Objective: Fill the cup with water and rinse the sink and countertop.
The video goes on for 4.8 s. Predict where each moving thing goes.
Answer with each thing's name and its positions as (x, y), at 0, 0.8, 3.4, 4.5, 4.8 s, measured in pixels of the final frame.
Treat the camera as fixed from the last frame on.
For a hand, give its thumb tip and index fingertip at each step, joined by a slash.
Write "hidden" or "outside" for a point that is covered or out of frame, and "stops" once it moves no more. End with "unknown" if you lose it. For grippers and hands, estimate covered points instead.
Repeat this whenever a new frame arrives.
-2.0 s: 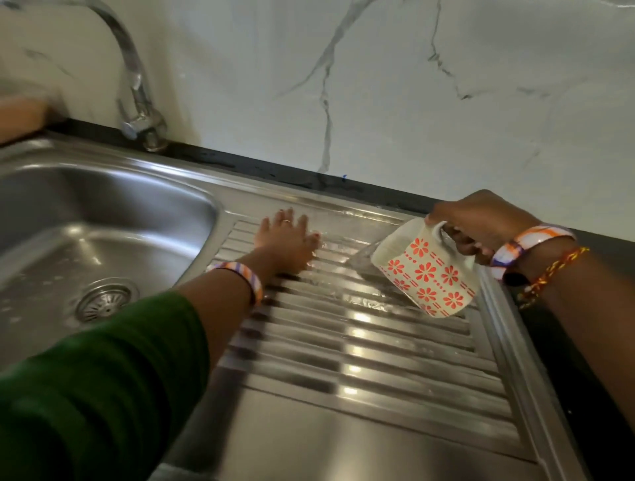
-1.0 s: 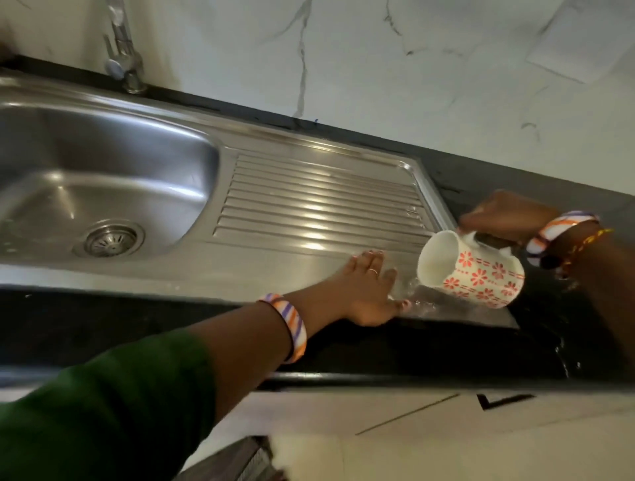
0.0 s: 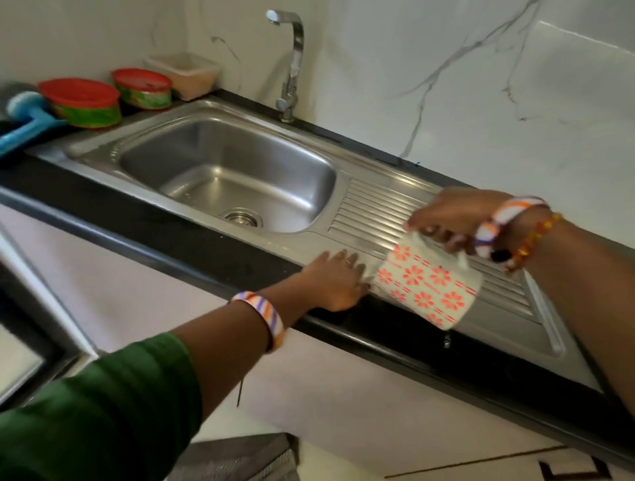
white mug with red flowers: (429, 283) (324, 217) (255, 72) (267, 87) (263, 86)
left hand: (360, 278)/(357, 255) (256, 230)/(247, 232) (271, 88)/(273, 103) (264, 56)/(271, 88) (262, 57)/(267, 84)
right hand: (395, 221)/(419, 227) (300, 183)/(310, 178) (279, 53)/(273, 61) (291, 62)/(290, 86) (291, 65)/(290, 87)

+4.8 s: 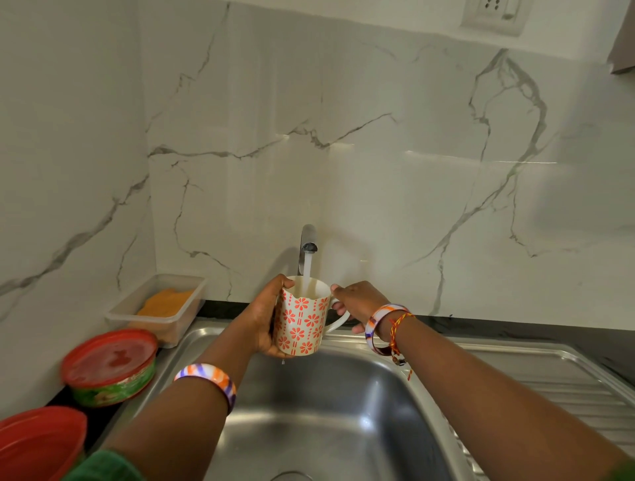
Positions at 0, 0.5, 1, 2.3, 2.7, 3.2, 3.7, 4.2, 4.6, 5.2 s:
white mug with red flowers: (302, 317) (302, 315) (302, 316) (311, 350) (315, 347) (345, 384) outside outside outside outside
chrome faucet handle: hidden hidden hidden (301, 293) (302, 296) (299, 306) stops
left hand: (293, 285)/(304, 312) (294, 285)/(302, 310) (293, 286)/(303, 311) (309, 289)/(297, 301) (315, 294)/(310, 289) (302, 356)/(305, 362) outside outside outside outside
right hand: (332, 285)/(330, 305) (334, 285)/(333, 303) (334, 286)/(332, 305) (324, 325)/(323, 336) (328, 330)/(327, 341) (366, 357)/(367, 370) outside outside outside outside

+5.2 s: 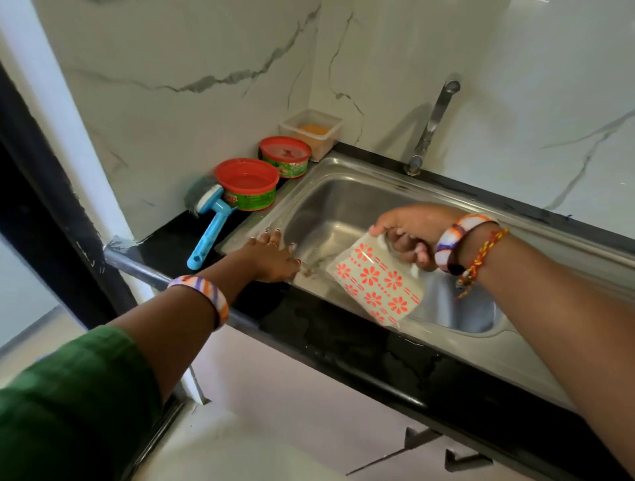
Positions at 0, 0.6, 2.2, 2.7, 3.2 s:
white mug with red flowers: (377, 281) (368, 253) (397, 171) (391, 177) (407, 189)
left hand: (299, 263)/(294, 237) (296, 255)/(285, 223) (316, 202)/(329, 181) (332, 187)/(341, 166) (339, 188)/(355, 174)
right hand: (367, 230)/(395, 228) (365, 210)/(388, 213) (399, 137)/(414, 143) (383, 149)/(392, 157) (397, 154)/(398, 164)

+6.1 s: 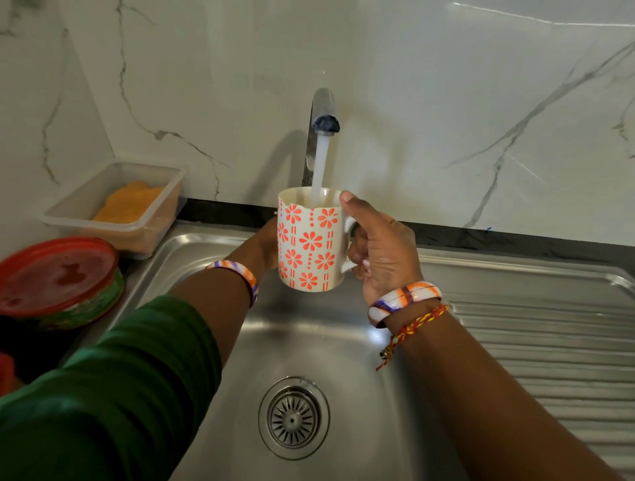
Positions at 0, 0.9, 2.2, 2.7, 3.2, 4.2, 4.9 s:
white mug with red flowers: (312, 240) (309, 242) (314, 244) (345, 268) (344, 293) (401, 309) (336, 358)
chrome faucet handle: (300, 208) (300, 208) (300, 208) (300, 208) (306, 218) stops
right hand: (342, 194)/(350, 222) (343, 201)/(346, 220) (348, 201)/(349, 221) (376, 220)/(388, 247) (379, 246)/(389, 280) (391, 241)/(402, 271) (325, 283)/(343, 316)

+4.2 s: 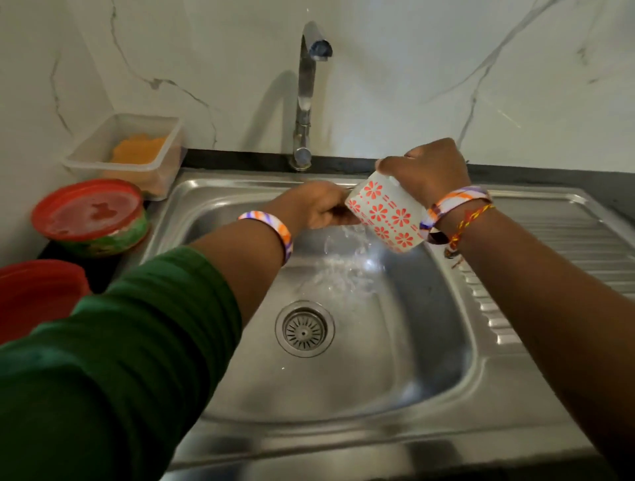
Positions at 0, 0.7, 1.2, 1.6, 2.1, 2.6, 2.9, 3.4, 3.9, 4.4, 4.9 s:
white mug with red flowers: (389, 211) (340, 243) (333, 274) (358, 270) (440, 279) (404, 297) (400, 323) (328, 261) (380, 190) (366, 241) (278, 223)
left hand: (358, 198)/(365, 206) (294, 245)/(301, 245) (263, 305)/(234, 279) (328, 293)/(324, 283) (391, 299)/(395, 301) (315, 320)/(337, 322) (313, 342)/(324, 354) (288, 265)/(303, 261) (319, 248)/(306, 249) (332, 283)/(323, 224) (277, 228)/(266, 219)
right hand: (379, 154)/(389, 180) (328, 185)/(344, 208) (322, 236)/(338, 256) (339, 237)/(350, 251) (393, 254)/(417, 260) (386, 279)/(419, 290) (339, 291)/(370, 300) (286, 209)/(295, 209) (386, 241)/(397, 242) (369, 205)/(380, 235) (311, 206)/(310, 220)

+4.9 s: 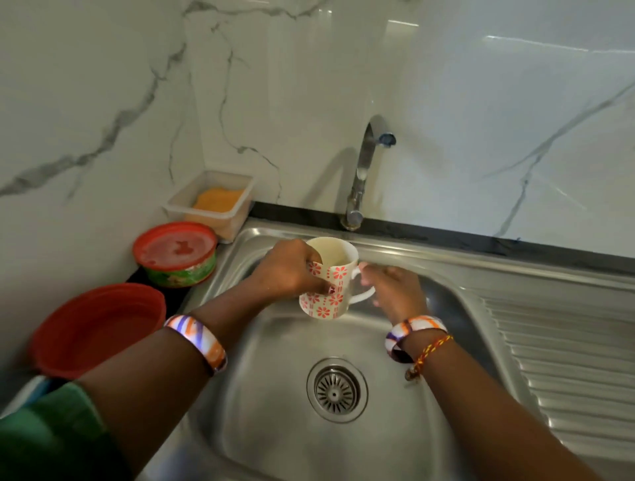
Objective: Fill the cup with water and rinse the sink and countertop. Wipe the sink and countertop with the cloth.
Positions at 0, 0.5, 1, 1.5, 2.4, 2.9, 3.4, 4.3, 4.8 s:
white mug with red flowers: (330, 279) (295, 200) (296, 197) stops
orange cloth: (218, 201) (218, 201) (218, 201) (218, 201) (207, 179) (256, 194) (377, 266) (461, 364) (434, 413)
left hand: (328, 282)/(319, 273) (306, 201)/(290, 190) (291, 197)/(287, 182) (187, 181)/(191, 175) (183, 207)/(187, 201) (180, 155)/(247, 170) (387, 254)/(386, 234) (438, 350)/(431, 363) (228, 412)/(224, 406)
right hand: (363, 266)/(361, 280) (350, 304)/(342, 292) (303, 299)/(295, 299) (235, 203)/(224, 197) (214, 169)/(211, 166) (283, 197)/(272, 179) (424, 260)/(399, 241) (475, 365)/(467, 322) (431, 387)/(417, 370)

